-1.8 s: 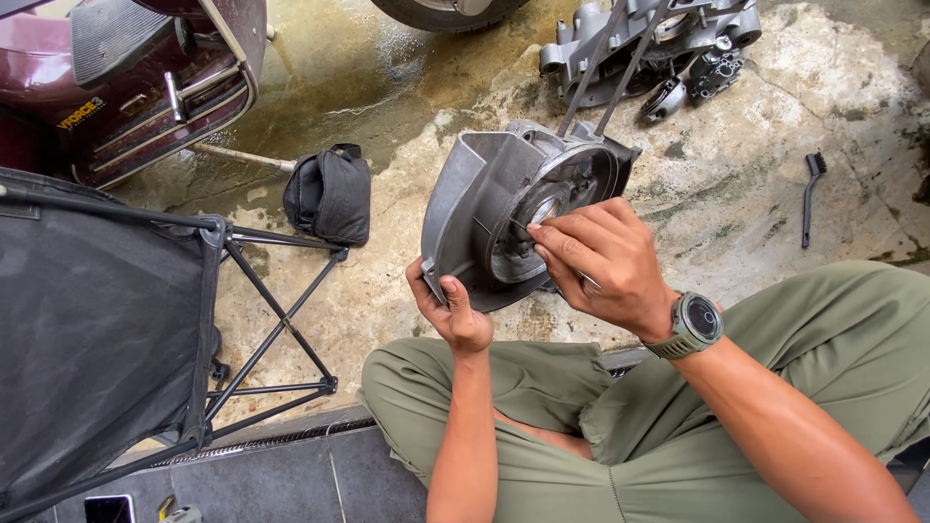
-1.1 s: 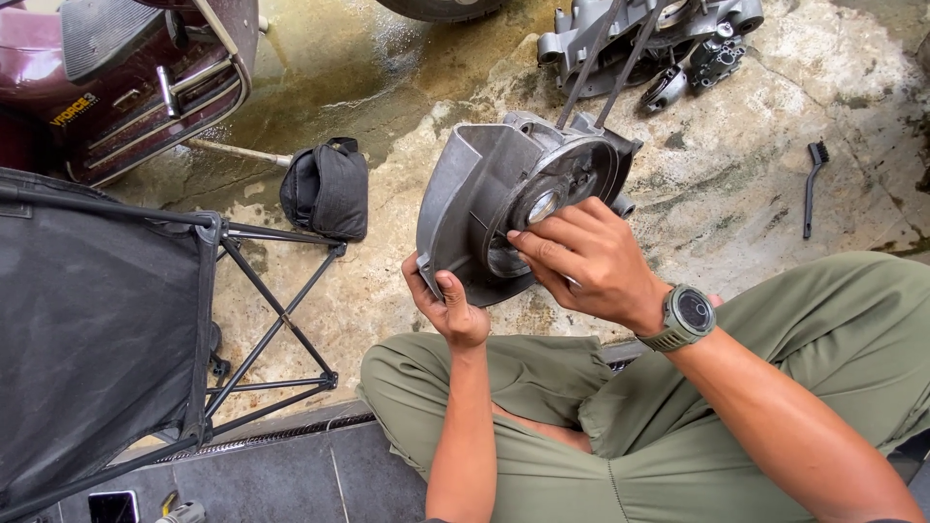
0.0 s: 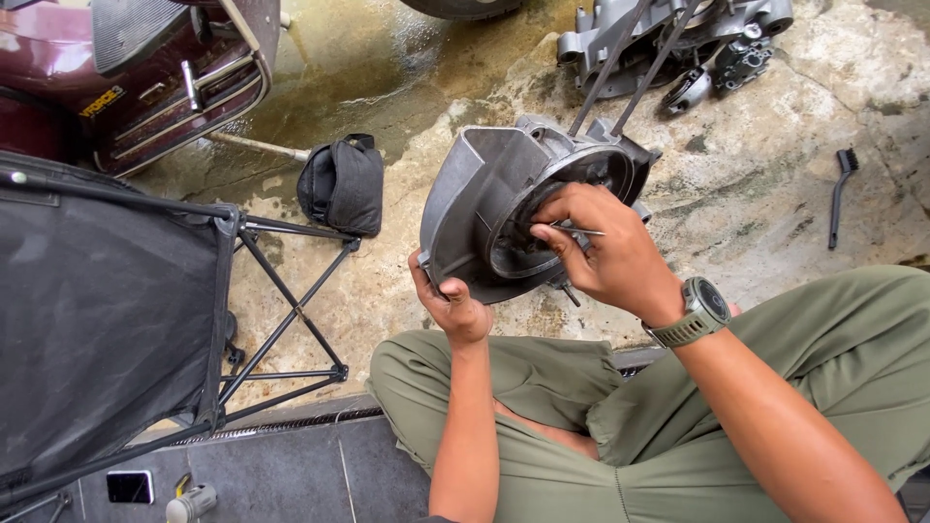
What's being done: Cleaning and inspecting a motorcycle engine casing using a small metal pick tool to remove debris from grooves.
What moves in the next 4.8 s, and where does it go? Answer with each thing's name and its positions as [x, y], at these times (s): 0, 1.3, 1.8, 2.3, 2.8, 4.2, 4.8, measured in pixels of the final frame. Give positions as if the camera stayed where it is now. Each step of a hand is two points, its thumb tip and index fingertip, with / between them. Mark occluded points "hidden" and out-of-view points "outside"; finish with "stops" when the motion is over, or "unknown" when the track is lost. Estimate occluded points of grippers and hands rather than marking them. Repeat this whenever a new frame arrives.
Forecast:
grey metal engine casing with long studs: [523, 203] [525, 201] [524, 214] [530, 219] [520, 225] [508, 229] [509, 229]
thin metal pick tool: [573, 231] [555, 234] [550, 286] [548, 292] [521, 268] [508, 261] [509, 265]
left hand: [444, 285]/[437, 245] [434, 291]/[427, 240] [428, 295]/[410, 251] [426, 302]/[451, 251] [417, 308]/[439, 256] [417, 304]/[405, 265] [420, 301]/[408, 265]
right hand: [538, 226]/[539, 224] [527, 229]/[529, 233] [525, 270]/[514, 266] [529, 275]/[518, 271] [528, 278]/[511, 267] [528, 279]/[511, 282] [528, 281]/[516, 285]

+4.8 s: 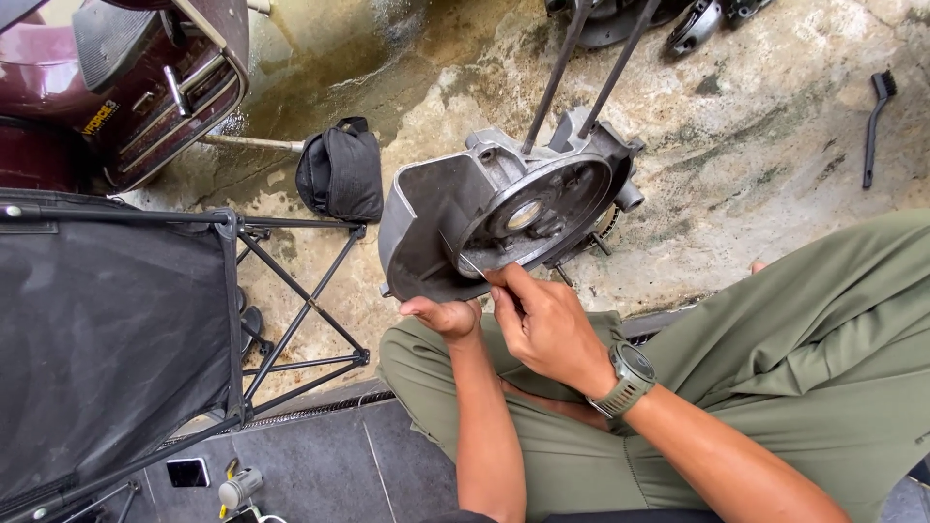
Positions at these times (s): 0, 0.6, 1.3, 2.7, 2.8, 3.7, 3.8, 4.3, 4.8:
grey metal engine casing with long studs: [501, 214] [505, 216] [505, 214] [505, 214] [503, 211] [494, 195] [498, 187] [493, 184] [501, 178]
thin metal pick tool: [480, 272] [491, 270] [491, 266] [501, 263] [488, 268] [559, 256] [557, 254] [496, 251] [496, 240]
left hand: [415, 296]/[402, 260] [403, 310]/[428, 245] [405, 308]/[425, 247] [410, 313]/[427, 256] [410, 313]/[426, 255] [411, 263]/[413, 248] [416, 278]/[393, 244] [413, 274]/[397, 235] [414, 277]/[403, 241]
right hand: [499, 288]/[488, 292] [510, 284]/[502, 287] [509, 283]/[505, 291] [523, 282]/[517, 288] [509, 283]/[502, 295] [545, 261]/[546, 257] [541, 260]/[543, 253] [504, 252]/[502, 255] [516, 258]/[503, 245]

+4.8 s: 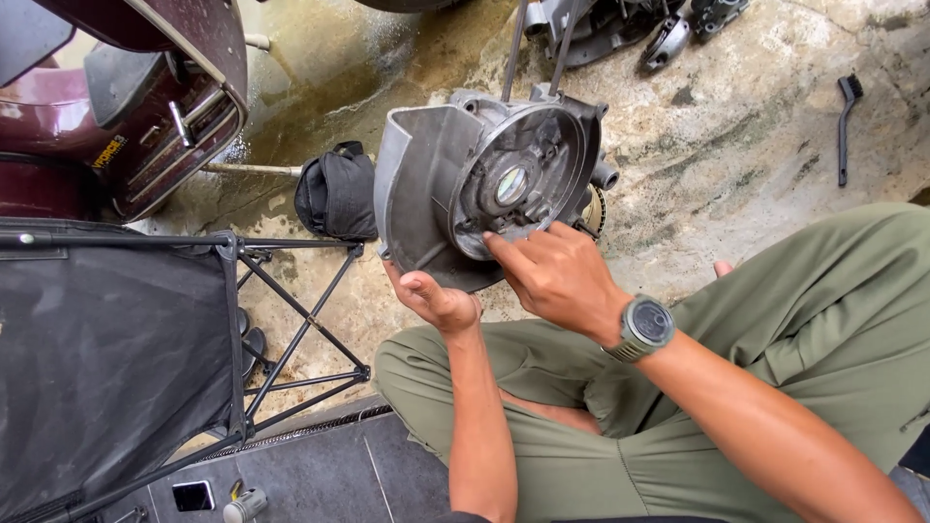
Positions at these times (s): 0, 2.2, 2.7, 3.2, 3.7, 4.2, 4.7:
grey metal engine casing with long studs: [487, 186] [500, 168] [504, 172] [504, 175] [504, 162] [491, 164] [493, 164]
thin metal pick tool: [482, 235] hidden hidden hidden [543, 226] [505, 210] [506, 213]
left hand: [408, 284]/[396, 252] [425, 249]/[431, 222] [426, 254]/[431, 222] [429, 261]/[434, 224] [425, 245]/[433, 217] [408, 241]/[417, 214] [415, 242]/[426, 219]

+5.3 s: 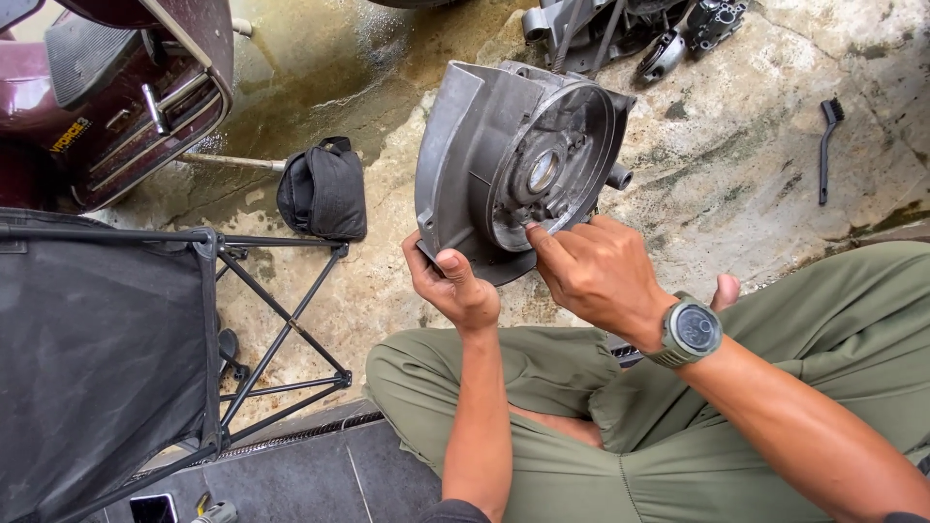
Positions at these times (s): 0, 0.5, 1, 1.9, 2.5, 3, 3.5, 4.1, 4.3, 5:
thin metal pick tool: [526, 224] [532, 222] [526, 223] [552, 229] [555, 233] [540, 231] [531, 227] [531, 217] [532, 218] [546, 230]
left hand: [449, 252]/[450, 229] [454, 256]/[455, 230] [448, 261]/[453, 231] [454, 257]/[451, 232] [455, 258]/[450, 233] [462, 263]/[454, 234] [460, 266]/[456, 235] [470, 263]/[461, 234] [469, 262]/[460, 233] [461, 259]/[457, 232]
right hand: [543, 236]/[540, 232] [543, 237]/[538, 234] [543, 240]/[542, 239] [570, 242]/[565, 240] [556, 236]/[558, 231] [540, 236]/[537, 233] [538, 242]/[535, 240] [534, 243]/[534, 242] [534, 240]/[536, 237] [532, 231]/[533, 233]

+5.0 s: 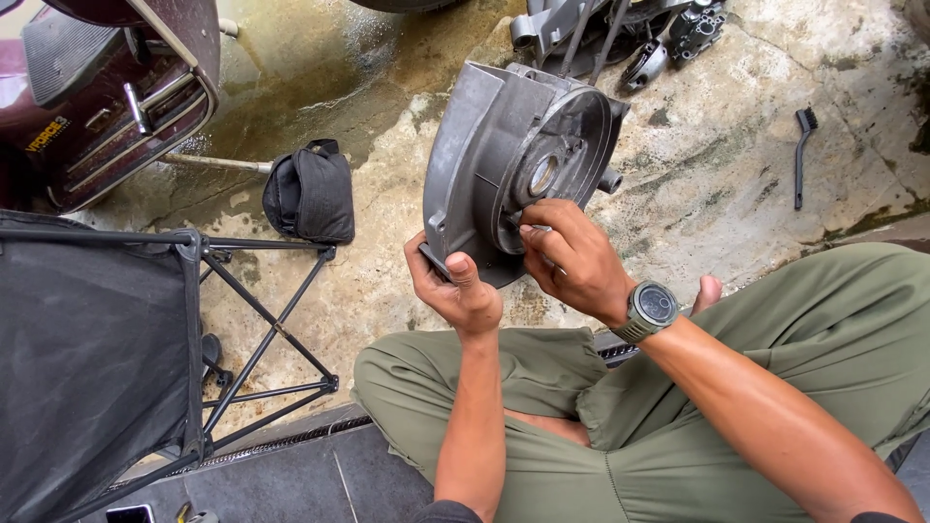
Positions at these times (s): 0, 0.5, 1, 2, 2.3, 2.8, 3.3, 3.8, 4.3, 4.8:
thin metal pick tool: [538, 231] [537, 233] [546, 235] [538, 233] [548, 233] [547, 235] [544, 235] [545, 233] [555, 247] [542, 232]
right hand: [524, 232]/[525, 233] [525, 234]/[529, 240] [526, 234]/[535, 242] [529, 237]/[536, 246] [541, 240]/[540, 247] [543, 243]/[533, 247] [540, 241]/[531, 248] [539, 235]/[544, 247] [537, 235]/[547, 244] [527, 231]/[539, 244]

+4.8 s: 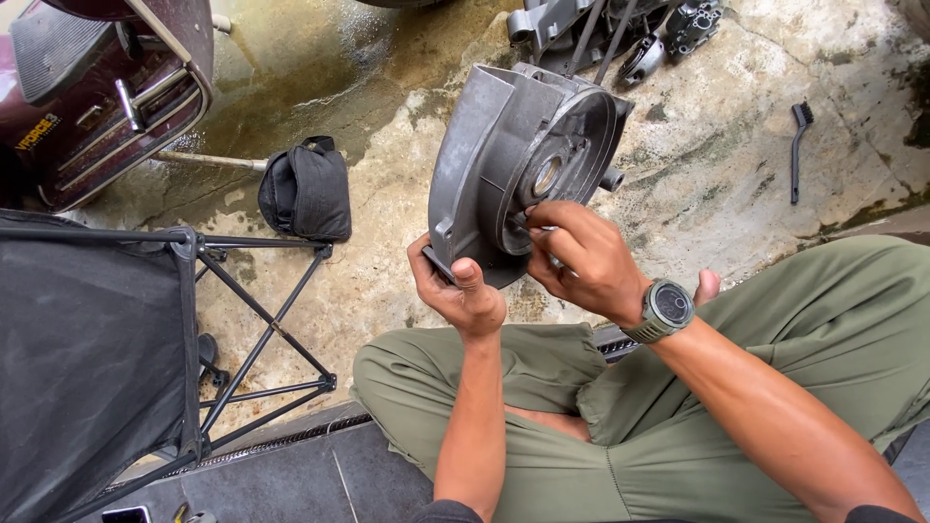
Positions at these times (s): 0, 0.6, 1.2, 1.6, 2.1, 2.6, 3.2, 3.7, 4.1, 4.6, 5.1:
grey metal engine casing with long studs: [522, 170] [517, 168] [516, 169] [513, 168] [514, 168] [511, 171] [510, 171] stops
thin metal pick tool: [541, 228] [517, 217] [510, 220] [508, 218] [511, 222] [508, 224] [503, 227] [507, 224] [503, 224] stops
left hand: [463, 264]/[452, 235] [451, 263]/[446, 234] [450, 256]/[448, 230] [449, 255]/[445, 230] [447, 257]/[444, 230] [443, 262]/[439, 232] [438, 263]/[435, 232] [433, 265]/[432, 233] [432, 263]/[434, 229] [426, 265]/[414, 228] [430, 266]/[417, 227]
right hand: [526, 227]/[538, 240] [528, 228]/[523, 234] [526, 234]/[520, 237] [522, 234]/[519, 237] [524, 232]/[518, 236] [523, 231]/[518, 237] [518, 239]/[516, 243] [519, 239]/[513, 242] [518, 233]/[509, 237] stops

